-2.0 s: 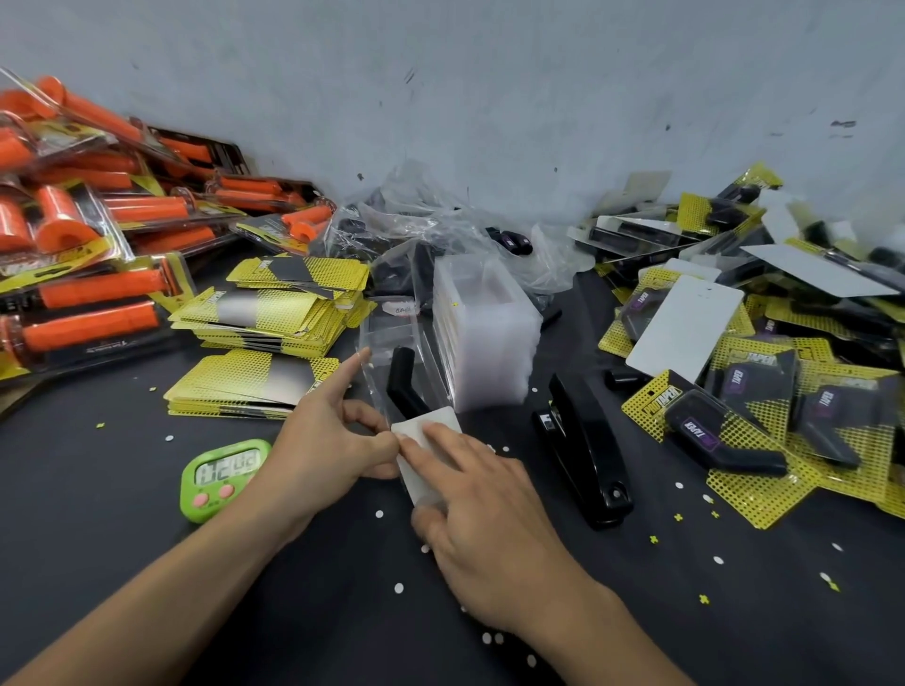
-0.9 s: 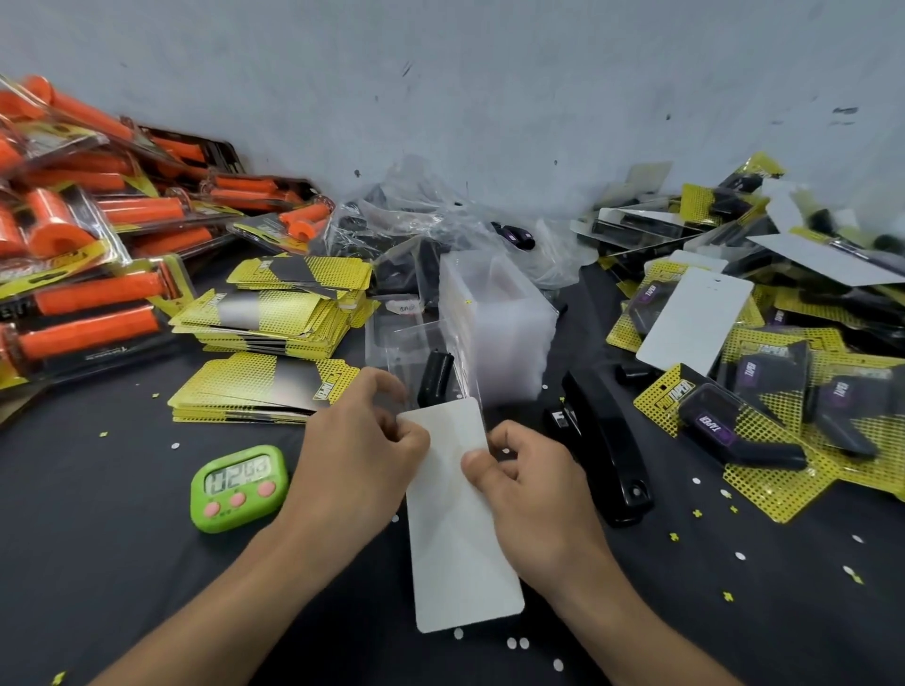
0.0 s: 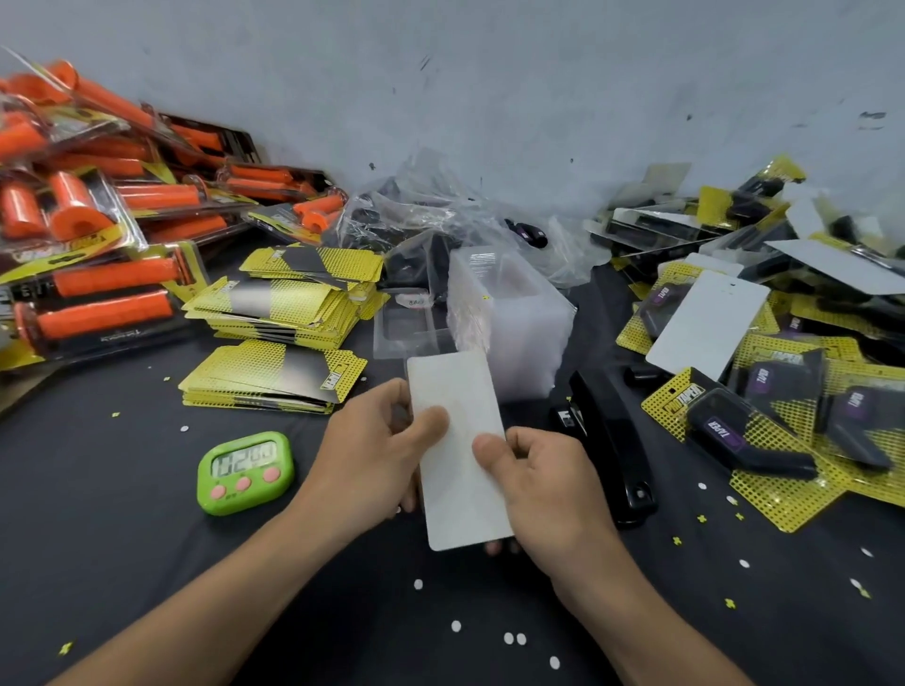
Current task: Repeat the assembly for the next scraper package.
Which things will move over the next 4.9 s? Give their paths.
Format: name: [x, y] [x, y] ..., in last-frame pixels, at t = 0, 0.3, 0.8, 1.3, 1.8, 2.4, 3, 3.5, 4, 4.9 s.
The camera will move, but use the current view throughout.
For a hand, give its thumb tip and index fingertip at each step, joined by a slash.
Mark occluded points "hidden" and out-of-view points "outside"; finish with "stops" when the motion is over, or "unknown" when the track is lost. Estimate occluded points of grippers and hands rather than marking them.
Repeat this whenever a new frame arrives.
black stapler: [611, 447] [611, 447] [611, 447] [611, 447] [611, 447] [553, 432] [468, 482] [483, 468] [484, 465] [547, 491]
yellow backing card with white back: [458, 450] [450, 426] [459, 395] [425, 404] [453, 417] [413, 386] [411, 358] [429, 361] [431, 363] [408, 381]
clear plastic blister shell: hidden hidden hidden [444, 404] [454, 411] [412, 383] [406, 357] [422, 364] [423, 367] [406, 378]
black angled scraper: hidden hidden hidden [448, 412] [448, 402] [411, 377] [396, 351] [415, 364] [419, 364] [403, 368]
left hand: [433, 405]/[434, 417] [427, 400]/[427, 413] [439, 469]/[458, 405] [453, 385]/[471, 429] [448, 446]/[458, 417] [409, 419]/[411, 391] [405, 397]/[411, 352] [415, 403]/[429, 362] [419, 403]/[434, 365] [396, 394]/[373, 373]
right hand: [476, 434]/[483, 478] [461, 492]/[459, 469] [485, 439]/[473, 462] [449, 485]/[471, 486] [473, 462]/[479, 476] [529, 439]/[572, 422] [470, 536]/[463, 458] [474, 504]/[468, 445] [474, 494]/[471, 452] [530, 442]/[511, 448]

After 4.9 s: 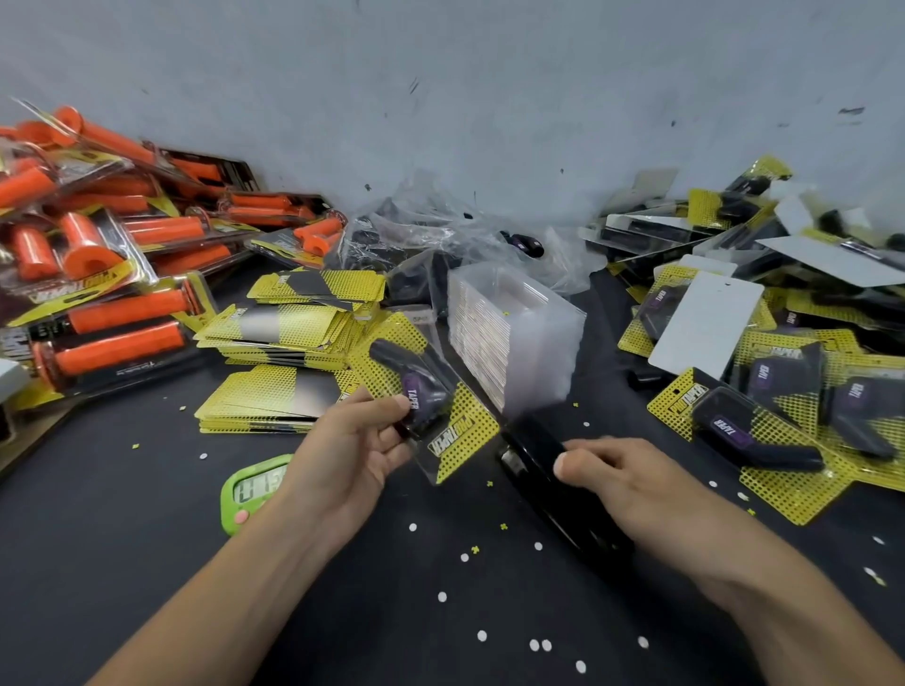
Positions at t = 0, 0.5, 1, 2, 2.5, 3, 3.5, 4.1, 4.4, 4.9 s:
yellow backing card with white back: [421, 397] [484, 395] hidden hidden hidden hidden hidden hidden hidden hidden
clear plastic blister shell: [419, 395] [479, 395] hidden hidden hidden hidden hidden hidden hidden hidden
black angled scraper: [416, 385] [473, 391] hidden hidden hidden hidden hidden hidden hidden hidden
yellow backing card with white back: [277, 396] [277, 396] [292, 391] [310, 349] [320, 349] [321, 351] [319, 352] [350, 364] [344, 377] [351, 378]
clear plastic blister shell: hidden hidden hidden [498, 280] [500, 267] [512, 259] [529, 221] [400, 483] [436, 479] [436, 479]
black angled scraper: [646, 379] [646, 379] [646, 379] [646, 379] [646, 379] [646, 379] [646, 379] [646, 379] [643, 376] [624, 384]
left hand: [411, 411]/[386, 391] [440, 412]/[454, 369] [380, 396]/[357, 388] [320, 361]/[348, 345] [330, 355]/[354, 341] [335, 359]/[358, 345] [337, 360]/[356, 345] [379, 379]/[390, 361] [353, 420]/[327, 310] [382, 360]/[322, 307]
right hand: [544, 451]/[525, 457] [517, 435]/[532, 454] [597, 379]/[590, 363] [537, 286]/[511, 299] [548, 268]/[545, 265] [549, 286]/[538, 292] [569, 268]/[607, 278] [419, 479]/[466, 476] [660, 381]/[647, 369] [640, 382]/[623, 376]

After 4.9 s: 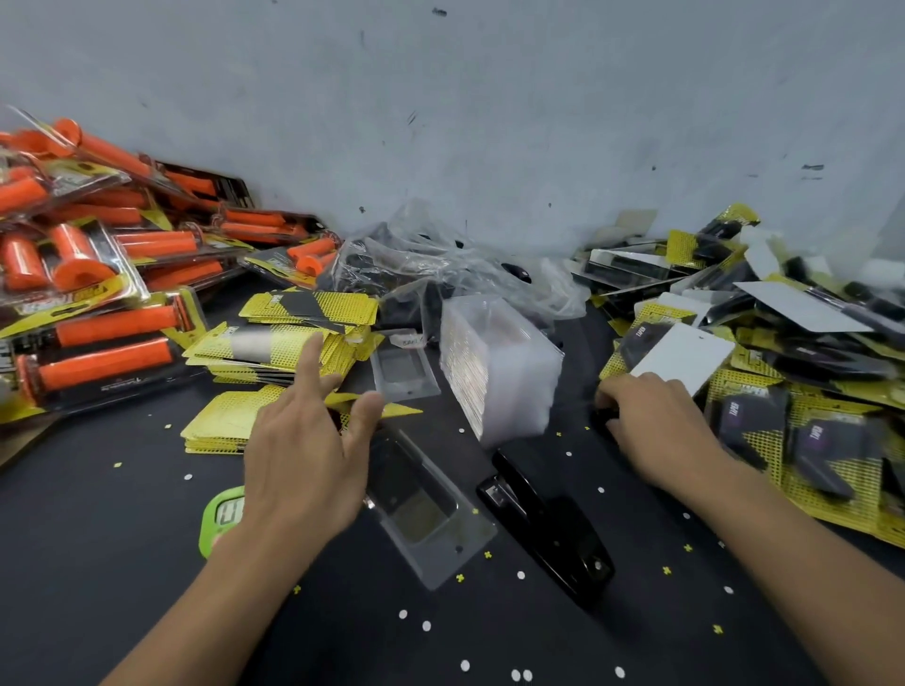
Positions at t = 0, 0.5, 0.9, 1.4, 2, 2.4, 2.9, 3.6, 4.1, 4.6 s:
yellow backing card with white back: [346, 406] [362, 418] [379, 412] [379, 412] [379, 412] [372, 404] [352, 390] [418, 618] [448, 601] [459, 587]
clear plastic blister shell: [424, 506] [424, 506] [425, 522] [425, 521] [405, 511] [429, 516] [438, 523] [429, 469] [421, 454] [412, 433]
black angled scraper: [605, 414] [453, 446] [466, 443] [458, 465] [451, 488] [446, 502] [442, 502] [424, 470] [418, 456] [413, 434]
left hand: [376, 388]/[318, 333] [407, 439]/[365, 476] [409, 483]/[415, 394] [400, 469]/[396, 389] [405, 459]/[399, 384] [430, 461]/[407, 418] [434, 465]/[405, 466] [407, 466]/[387, 419] [394, 457]/[386, 428] [428, 465]/[410, 455]
right hand: [620, 413]/[604, 407] [576, 422]/[561, 423] [488, 433]/[475, 418] [427, 444]/[421, 396] [423, 462]/[415, 433] [419, 406]/[402, 389] [391, 387]/[384, 376] [466, 585]/[457, 568] [487, 556]/[470, 549] [467, 543]/[458, 547]

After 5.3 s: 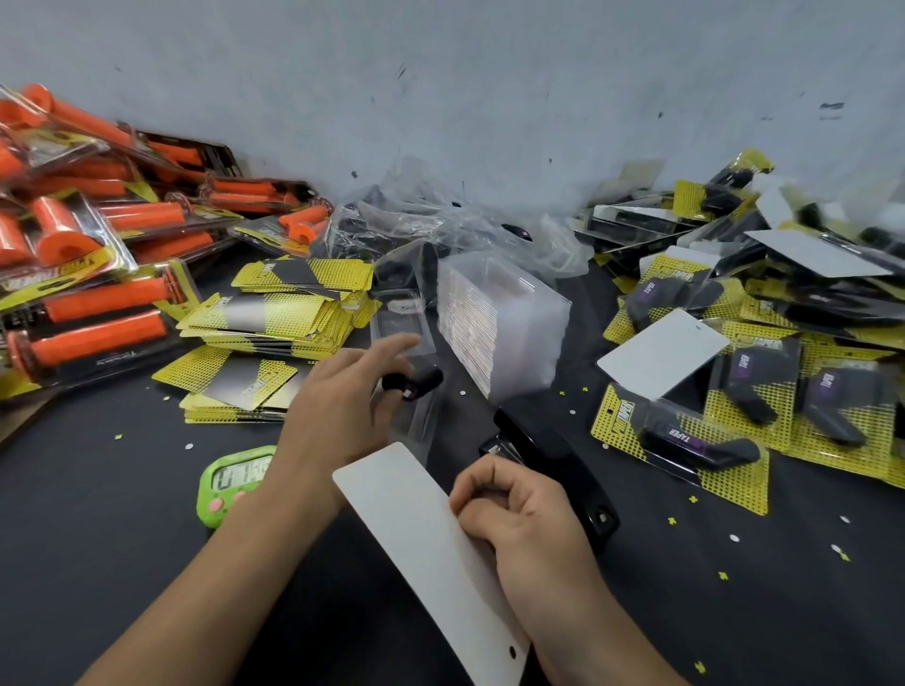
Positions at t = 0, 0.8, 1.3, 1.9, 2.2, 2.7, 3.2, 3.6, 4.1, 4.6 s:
yellow backing card with white back: [431, 563] [422, 562] [419, 565] [430, 562] [450, 553] [444, 536] [450, 514] [450, 535] [449, 532] [450, 507]
clear plastic blister shell: [416, 410] [406, 382] [412, 385] [418, 408] [426, 406] [422, 408] [416, 397] [437, 404] [437, 411] [424, 383]
black angled scraper: [413, 382] [408, 379] [409, 389] [420, 403] [426, 405] [413, 408] [411, 404] [436, 410] [437, 415] [424, 387]
left hand: [390, 398]/[411, 336] [397, 395]/[389, 357] [392, 401]/[399, 374] [374, 375]/[355, 331] [403, 417]/[391, 405] [379, 417]/[385, 389] [382, 427]/[390, 427] [395, 440]/[406, 429] [411, 449]/[424, 410] [404, 448]/[402, 374]
right hand: [460, 514]/[442, 521] [463, 520]/[439, 517] [463, 522]/[437, 517] [471, 511]/[450, 508] [462, 494]/[470, 505] [465, 514]/[451, 509] [481, 494]/[453, 472] [459, 468]/[462, 496] [456, 449]/[468, 502] [451, 472]/[441, 479]

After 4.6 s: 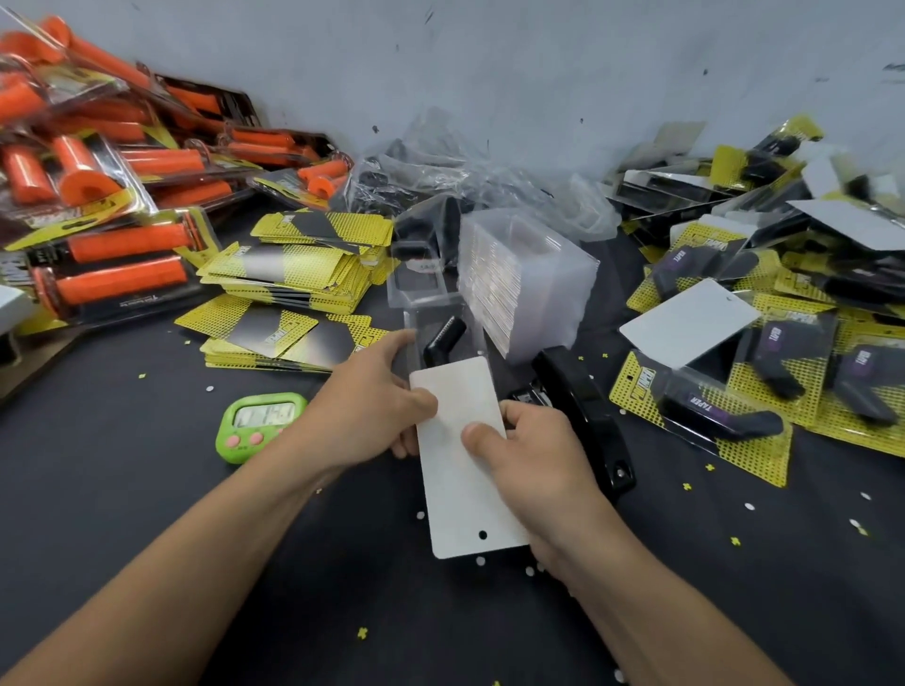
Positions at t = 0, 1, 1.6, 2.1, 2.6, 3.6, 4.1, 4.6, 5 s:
black stapler: [583, 417] [583, 417] [583, 417] [583, 417] [583, 417] [486, 427] [473, 419] stops
yellow backing card with white back: [467, 457] [436, 406] [448, 356] [419, 385] [434, 371] [412, 322] [436, 321] stops
clear plastic blister shell: [444, 337] hidden [456, 348] [422, 381] [434, 366] [407, 323] [430, 325] stops
black angled scraper: [444, 341] hidden [452, 345] [425, 367] [431, 360] [401, 318] [423, 322] stops
left hand: [421, 401]/[421, 328] [409, 339]/[419, 327] [422, 311]/[441, 308] [384, 388]/[465, 332] [426, 334]/[435, 344] [373, 288]/[404, 288] [400, 297]/[426, 295] [397, 295]/[421, 290] [397, 299]/[413, 293]
right hand: [467, 426]/[457, 431] [453, 424]/[461, 469] [470, 438]/[482, 452] [443, 432]/[475, 407] [455, 427]/[456, 416] [457, 456]/[474, 413] [447, 438]/[461, 402] [451, 424]/[465, 400] [446, 427]/[464, 403]

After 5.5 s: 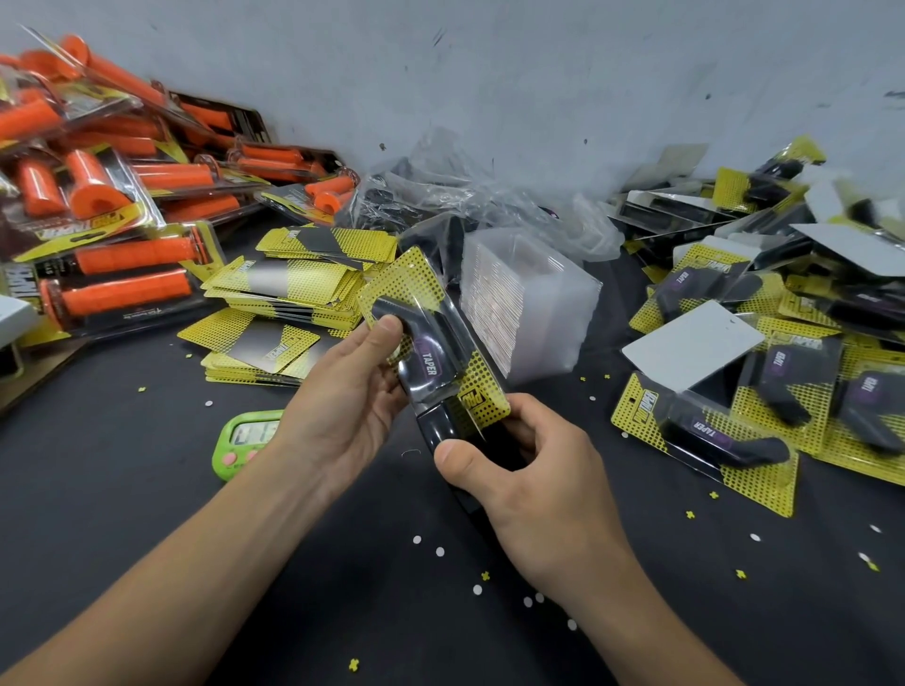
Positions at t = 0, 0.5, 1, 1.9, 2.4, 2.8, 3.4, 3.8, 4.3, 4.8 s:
black stapler: [467, 438] [468, 438] [474, 433] [567, 458] stops
yellow backing card with white back: [434, 341] [431, 339] [433, 341] [425, 355] [873, 281] [900, 437] stops
clear plastic blister shell: [427, 345] [425, 343] [431, 347] [467, 336] outside outside stops
black angled scraper: [420, 341] [418, 339] [422, 343] [433, 342] outside outside stops
yellow backing card with white back: hidden hidden hidden hidden [330, 348] [335, 348] [315, 326] [279, 308] [313, 235] [349, 320]
clear plastic blister shell: hidden hidden hidden hidden hidden hidden [514, 248] [513, 248] [437, 414] [411, 395]
left hand: [400, 319]/[418, 315] [397, 319]/[418, 312] [400, 322]/[417, 316] [388, 320]/[418, 325] [415, 349]/[421, 349] [374, 363]/[382, 331] [323, 364]/[367, 333] [315, 326]/[365, 303] [315, 288]/[328, 250] [369, 386]/[387, 343]
right hand: [447, 450]/[462, 424] [443, 452]/[463, 422] [451, 440]/[462, 420] [460, 424]/[446, 456] [601, 328]/[587, 314] [568, 326]/[559, 281] [569, 294]/[522, 273] [577, 251]/[534, 234] [439, 469]/[444, 483] [565, 346]/[545, 336]

